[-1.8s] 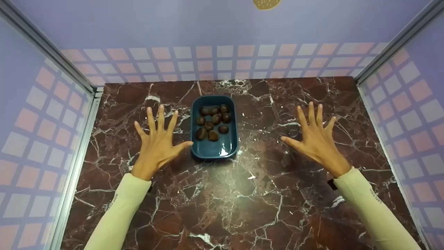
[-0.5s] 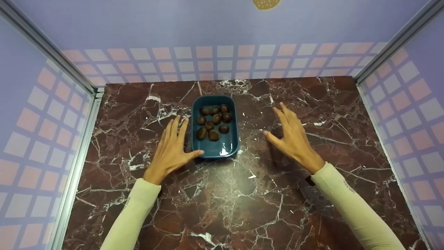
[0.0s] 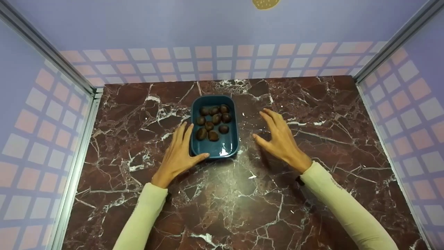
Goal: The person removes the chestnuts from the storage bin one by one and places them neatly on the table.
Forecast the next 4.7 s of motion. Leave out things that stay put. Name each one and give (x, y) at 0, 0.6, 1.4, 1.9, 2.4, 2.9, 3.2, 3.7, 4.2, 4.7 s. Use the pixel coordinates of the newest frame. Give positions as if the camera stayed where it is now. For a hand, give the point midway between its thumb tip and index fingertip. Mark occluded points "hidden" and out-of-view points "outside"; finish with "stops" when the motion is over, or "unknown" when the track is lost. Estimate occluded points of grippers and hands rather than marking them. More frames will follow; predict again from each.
brown chestnut: (214, 136) (214, 136) (214, 136) (214, 136) (214, 136) (213, 136) (213, 135) (213, 133) (233, 123) (252, 126)
right hand: (254, 121) (241, 126) (222, 130) (215, 131) (211, 132) (212, 133) (212, 133) (211, 130) (232, 123) (251, 125)

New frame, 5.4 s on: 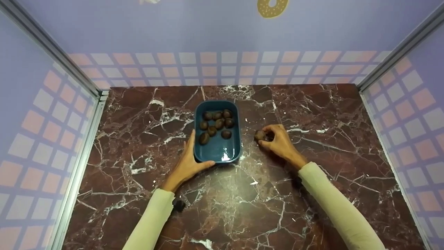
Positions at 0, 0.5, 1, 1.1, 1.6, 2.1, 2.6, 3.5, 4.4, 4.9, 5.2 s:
brown chestnut: (204, 139) (204, 139) (204, 139) (204, 139) (204, 139) (204, 139) (204, 139) (204, 139) (204, 138) (209, 139) (215, 137)
right hand: (259, 135) (259, 134) (257, 133) (256, 132) (244, 130) (228, 131) (218, 131) (206, 135) (202, 136) (206, 136) (213, 134)

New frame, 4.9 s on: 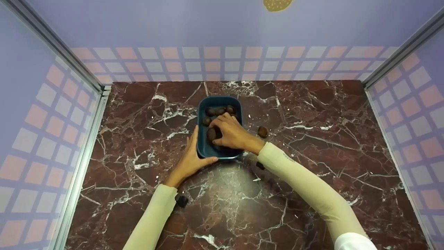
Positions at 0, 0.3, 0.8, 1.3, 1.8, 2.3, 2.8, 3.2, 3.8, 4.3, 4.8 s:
brown chestnut: (212, 135) (218, 133) (229, 132) (239, 130) (253, 128) (264, 128) (274, 130) (275, 131) (278, 132) stops
right hand: (209, 132) (216, 130) (226, 130) (237, 128) (250, 127) (263, 125) (272, 128) (273, 129) (276, 129) (273, 123) (258, 121)

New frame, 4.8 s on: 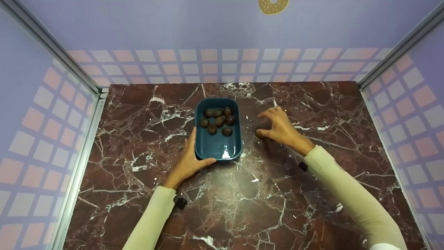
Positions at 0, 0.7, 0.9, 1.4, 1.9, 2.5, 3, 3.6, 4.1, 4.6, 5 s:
brown chestnut: (227, 131) (227, 131) (227, 131) (227, 131) (227, 132) (227, 134) (231, 130) (254, 126) (273, 130) (285, 132) (288, 135)
right hand: (255, 122) (239, 123) (234, 125) (223, 129) (222, 130) (224, 132) (228, 129) (252, 125) (271, 127) (283, 129) (286, 130)

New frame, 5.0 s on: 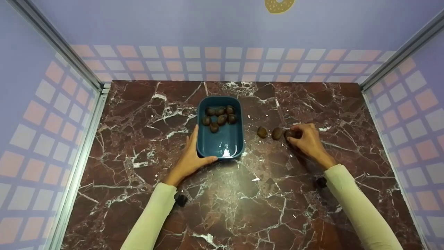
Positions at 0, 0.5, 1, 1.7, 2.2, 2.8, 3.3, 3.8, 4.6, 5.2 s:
brown chestnut: (222, 119) (222, 119) (222, 119) (222, 119) (221, 121) (221, 125) (229, 127) (247, 130) (265, 144) (263, 148)
right hand: (288, 130) (275, 122) (251, 118) (224, 119) (219, 121) (219, 122) (227, 124) (246, 129) (263, 143) (261, 145)

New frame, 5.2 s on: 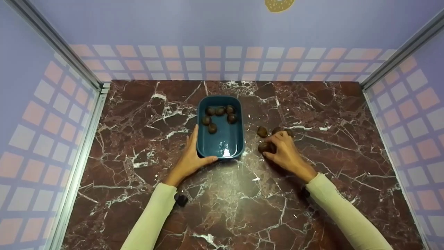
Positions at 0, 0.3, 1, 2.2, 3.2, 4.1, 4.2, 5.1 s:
brown chestnut: (212, 128) (212, 128) (212, 128) (212, 128) (224, 136) (260, 141) (264, 142) (278, 148)
right hand: (261, 145) (258, 139) (232, 127) (209, 127) (221, 134) (258, 140) (261, 141) (276, 145)

